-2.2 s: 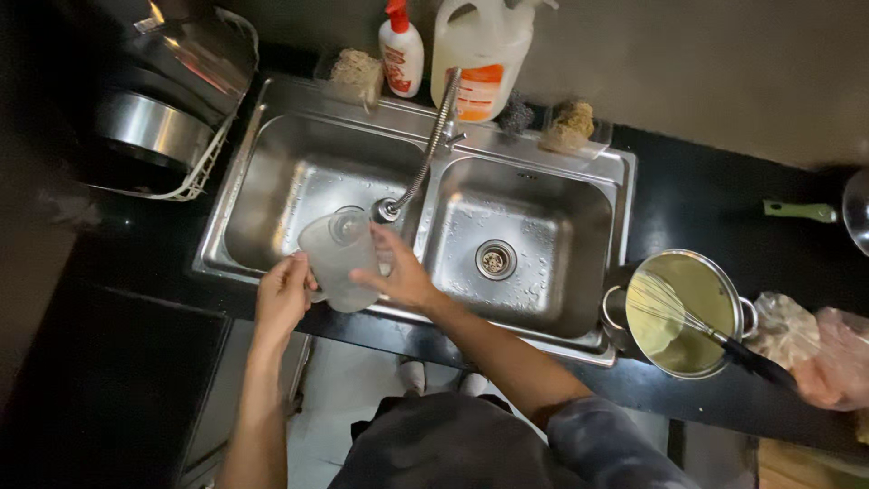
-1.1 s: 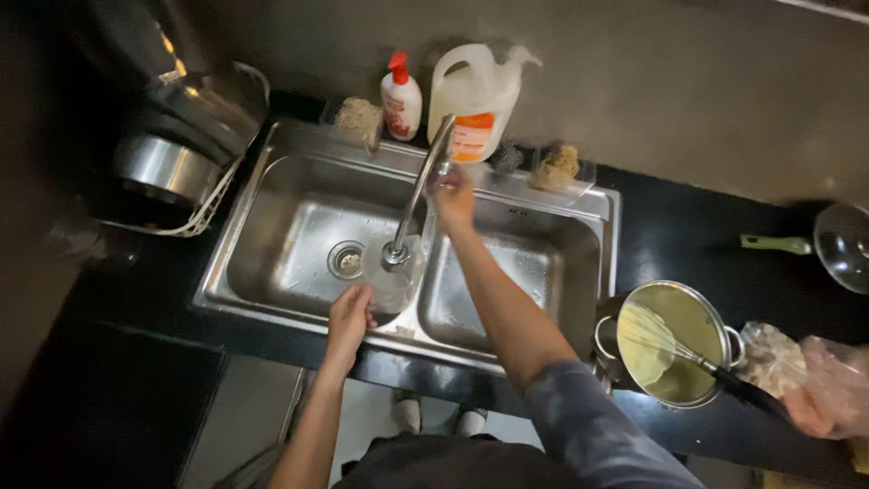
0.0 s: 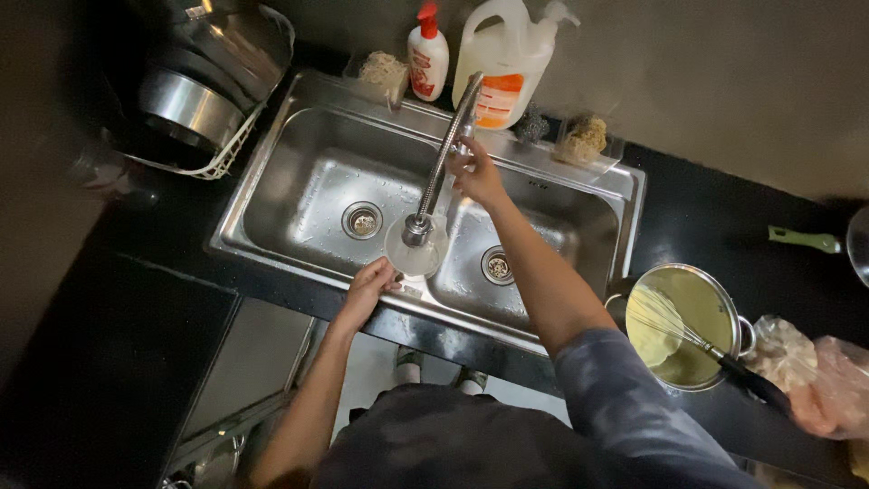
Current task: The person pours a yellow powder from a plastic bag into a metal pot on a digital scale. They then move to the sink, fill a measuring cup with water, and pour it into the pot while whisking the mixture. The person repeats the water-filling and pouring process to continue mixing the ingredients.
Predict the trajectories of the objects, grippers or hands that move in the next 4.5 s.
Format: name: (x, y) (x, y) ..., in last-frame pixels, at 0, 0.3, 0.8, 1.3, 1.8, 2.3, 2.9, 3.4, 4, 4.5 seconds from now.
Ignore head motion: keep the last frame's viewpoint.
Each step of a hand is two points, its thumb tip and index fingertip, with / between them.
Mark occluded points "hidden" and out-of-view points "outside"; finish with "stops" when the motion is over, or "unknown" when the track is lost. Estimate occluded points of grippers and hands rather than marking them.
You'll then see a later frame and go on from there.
right hand: (449, 165)/(462, 139) (456, 164)/(450, 147) (420, 228)/(429, 202) (463, 188)/(454, 165) (445, 153)/(445, 150) (453, 149)/(452, 141) (445, 151)/(446, 145) (441, 149)/(442, 148) (448, 158)/(443, 149) (458, 153)/(451, 146)

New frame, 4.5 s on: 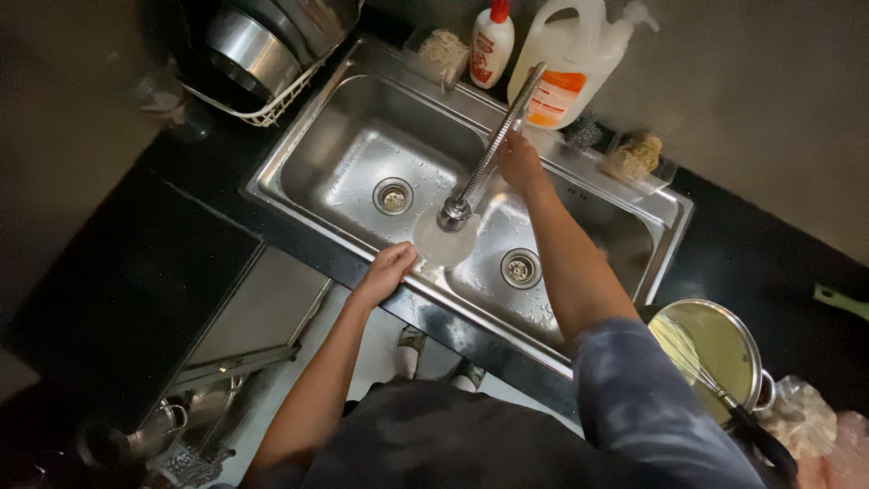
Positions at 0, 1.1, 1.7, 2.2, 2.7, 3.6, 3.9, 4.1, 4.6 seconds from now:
clear plastic measuring cup: (444, 236) (443, 237) (444, 237) (444, 237) (443, 237) (443, 236) (446, 236) (442, 235) (466, 245)
flexible chrome faucet spout: (498, 137) (498, 137) (498, 137) (498, 137) (498, 137) (498, 137) (495, 143) (469, 131) (481, 84)
left hand: (414, 250)/(412, 266) (412, 249)/(412, 266) (413, 249)/(417, 264) (414, 250)/(415, 265) (413, 250)/(417, 263) (413, 252)/(414, 267) (413, 252)/(418, 263) (412, 250)/(416, 262) (431, 253)/(435, 266)
right hand: (502, 142)/(497, 133) (501, 139)/(500, 133) (500, 139)/(500, 131) (498, 144)/(497, 134) (491, 144)/(495, 133) (504, 126)/(518, 115) (484, 199)/(474, 171) (436, 169)/(438, 147) (511, 289)/(524, 286)

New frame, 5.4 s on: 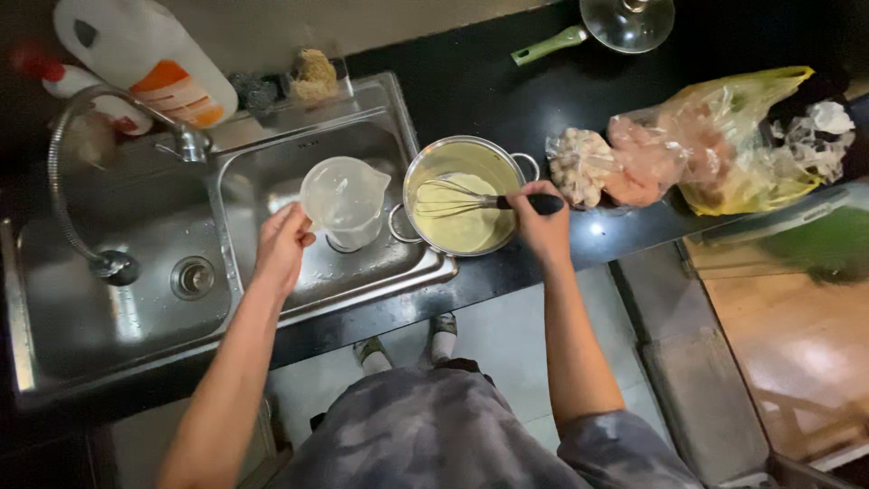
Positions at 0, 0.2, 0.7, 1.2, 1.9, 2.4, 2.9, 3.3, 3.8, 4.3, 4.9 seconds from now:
clear plastic measuring cup: (345, 201) (361, 191) (375, 186) (373, 186) (374, 186) (378, 181) (376, 176) (378, 177) (385, 172) (395, 170) (394, 142)
wire whisk with black handle: (489, 201) (515, 204) (515, 212) (508, 204) (497, 201) (501, 203) (496, 197) (520, 192) (532, 187) (528, 187) (499, 186)
left hand: (300, 205)/(311, 212) (317, 189)/(325, 203) (340, 171)/(333, 195) (344, 170)/(332, 193) (348, 170)/(336, 190) (355, 167)/(337, 185) (357, 160)/(345, 176) (354, 158)/(353, 167) (378, 159)/(359, 171) (394, 157)/(376, 164) (418, 161)/(405, 160)
right hand: (516, 196)/(523, 201) (536, 192)/(537, 203) (547, 192)/(552, 205) (543, 175)/(547, 185) (538, 181)/(545, 185) (541, 183)/(545, 187) (534, 176)/(541, 184) (535, 172)/(543, 180) (539, 171)/(548, 172) (541, 171)/(548, 174) (526, 174)/(539, 179)

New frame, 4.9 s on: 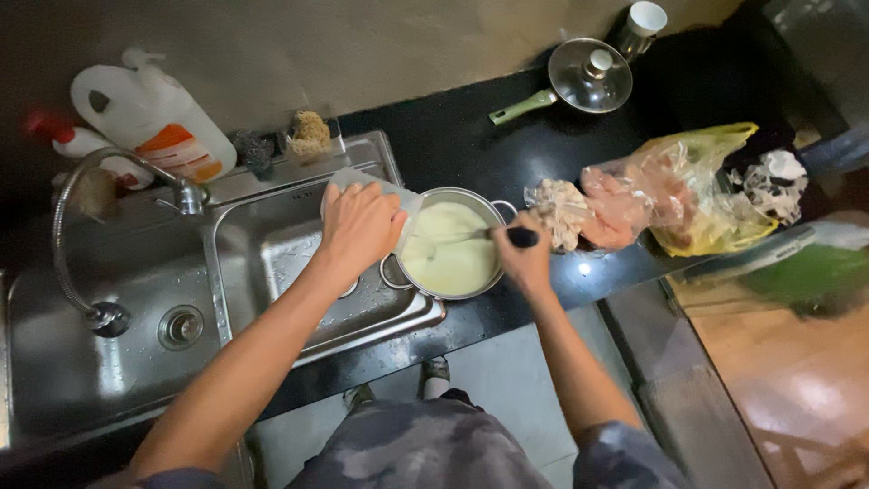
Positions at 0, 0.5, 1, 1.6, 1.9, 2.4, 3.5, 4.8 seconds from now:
clear plastic measuring cup: (380, 198) (406, 191) (362, 206) (274, 269) (260, 281) (297, 270) (268, 282) (190, 333)
wire whisk with black handle: (481, 235) (498, 230) (506, 223) (477, 236) (490, 242) (487, 242) (493, 227) (483, 241)
left hand: (403, 216)/(390, 214) (422, 237)/(411, 232) (344, 211)/(333, 222) (237, 284)/(247, 296) (223, 297)/(235, 304) (261, 283)/(270, 303) (234, 303)/(246, 308) (159, 366)/(172, 373)

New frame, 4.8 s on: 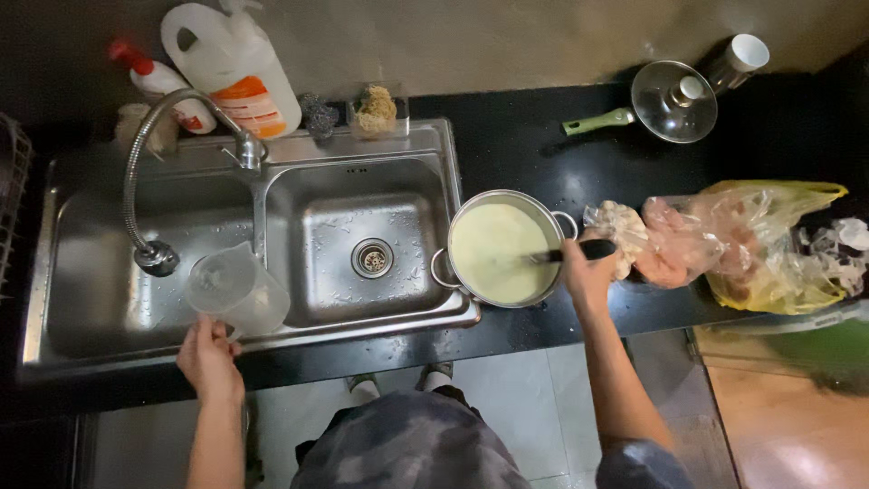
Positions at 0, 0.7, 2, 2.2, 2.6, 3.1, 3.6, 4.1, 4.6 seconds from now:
clear plastic measuring cup: (236, 289) (214, 301) (204, 286) (210, 285) (227, 293) stops
chrome faucet lever: (232, 156) (232, 156) (239, 168) (234, 162) (235, 167) (225, 167) stops
left hand: (203, 315)/(213, 325) (182, 328)/(193, 339) (181, 315)/(189, 331) (189, 316)/(198, 335) (204, 326)/(213, 336) stops
right hand: (576, 234)/(586, 238) (568, 251)/(578, 253) (242, 199)/(236, 161) (244, 202)/(235, 160) (244, 204)/(239, 162) (234, 201)/(230, 158) (226, 182)/(224, 163) (218, 178)/(226, 166) (216, 178)/(223, 165)

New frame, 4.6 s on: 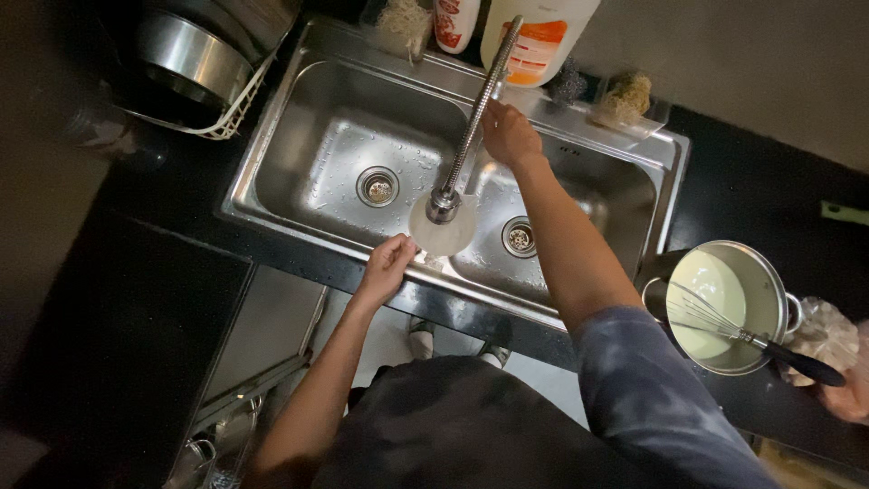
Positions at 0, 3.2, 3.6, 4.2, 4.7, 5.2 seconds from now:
flexible chrome faucet spout: (478, 113) (478, 113) (423, 133) (443, 73) stops

